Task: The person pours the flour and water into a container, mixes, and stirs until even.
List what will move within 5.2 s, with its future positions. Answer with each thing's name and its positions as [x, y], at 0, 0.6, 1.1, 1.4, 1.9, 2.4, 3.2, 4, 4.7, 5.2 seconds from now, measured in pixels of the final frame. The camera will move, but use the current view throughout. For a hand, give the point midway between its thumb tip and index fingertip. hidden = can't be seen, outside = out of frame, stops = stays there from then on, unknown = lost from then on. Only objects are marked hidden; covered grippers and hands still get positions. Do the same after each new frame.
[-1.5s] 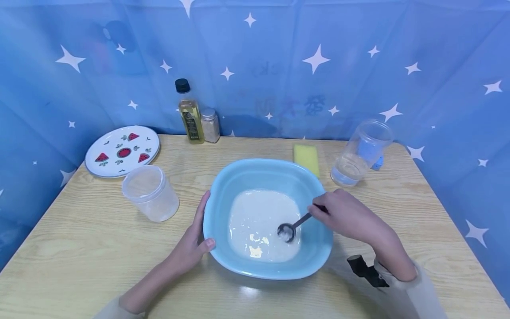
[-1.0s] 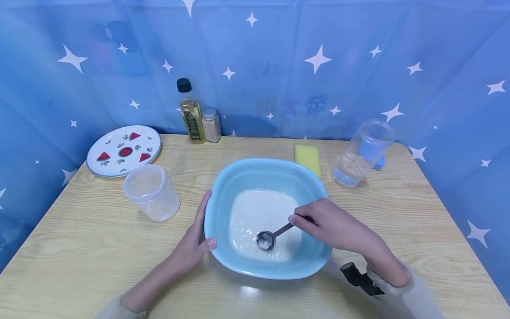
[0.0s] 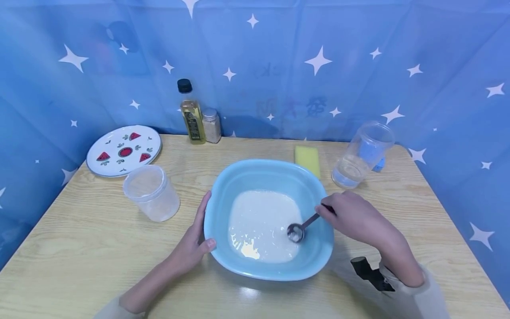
dark metal spoon: [308, 223] [295, 235] [306, 221] [274, 235] [306, 218] [266, 233] [280, 226] [298, 207] [299, 217] [283, 201]
right hand: [329, 216] [313, 228] [325, 219] [301, 232] [326, 216] [294, 231] [304, 224] [321, 208] [317, 211] [301, 205]

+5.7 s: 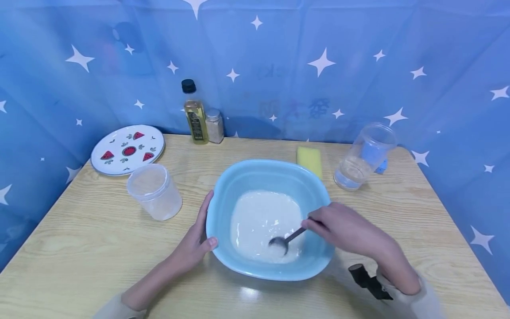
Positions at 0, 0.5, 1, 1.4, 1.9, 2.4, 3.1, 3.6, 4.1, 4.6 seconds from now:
dark metal spoon: [292, 237] [272, 220] [289, 198] [274, 230] [266, 226] [309, 209] [298, 238] [280, 210] [249, 215] [261, 189]
right hand: [312, 229] [299, 224] [308, 206] [299, 228] [294, 230] [326, 213] [315, 235] [296, 206] [263, 206] [282, 185]

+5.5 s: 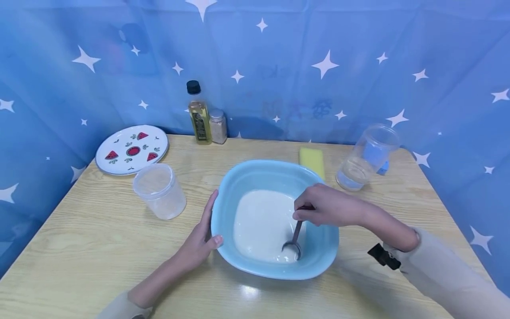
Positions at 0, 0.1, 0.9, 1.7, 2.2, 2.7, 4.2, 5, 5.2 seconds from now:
dark metal spoon: [296, 234] [294, 234] [281, 239] [261, 214] [254, 225] [270, 196] [316, 223] [298, 217] [313, 215]
right hand: [308, 221] [304, 220] [297, 223] [272, 214] [268, 218] [284, 190] [339, 215] [314, 209] [324, 207]

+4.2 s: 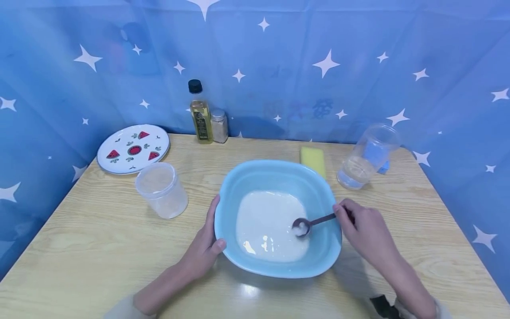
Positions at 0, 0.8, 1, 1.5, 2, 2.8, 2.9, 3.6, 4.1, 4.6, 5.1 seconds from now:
dark metal spoon: [318, 222] [300, 216] [315, 214] [283, 229] [288, 235] [300, 227] [306, 218] [290, 229] [302, 227] [299, 206] [290, 195]
right hand: [340, 214] [316, 207] [326, 205] [301, 214] [303, 219] [318, 212] [319, 205] [310, 214] [319, 214] [317, 206] [309, 200]

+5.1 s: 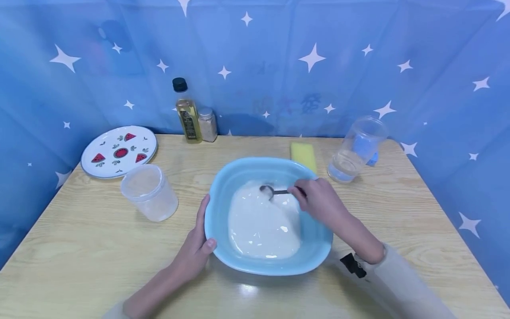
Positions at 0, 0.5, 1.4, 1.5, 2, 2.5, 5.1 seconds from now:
dark metal spoon: [280, 192] [268, 200] [267, 207] [262, 204] [263, 208] [270, 195] [301, 209]
right hand: [299, 197] [288, 204] [288, 208] [287, 208] [286, 207] [291, 198] [320, 208]

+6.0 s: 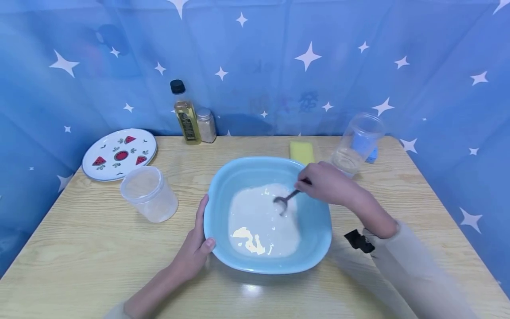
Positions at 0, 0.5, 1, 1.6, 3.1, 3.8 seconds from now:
dark metal spoon: [291, 196] [282, 234] [262, 195] hidden [281, 227] [270, 219]
right hand: [304, 193] [301, 221] [282, 198] unknown

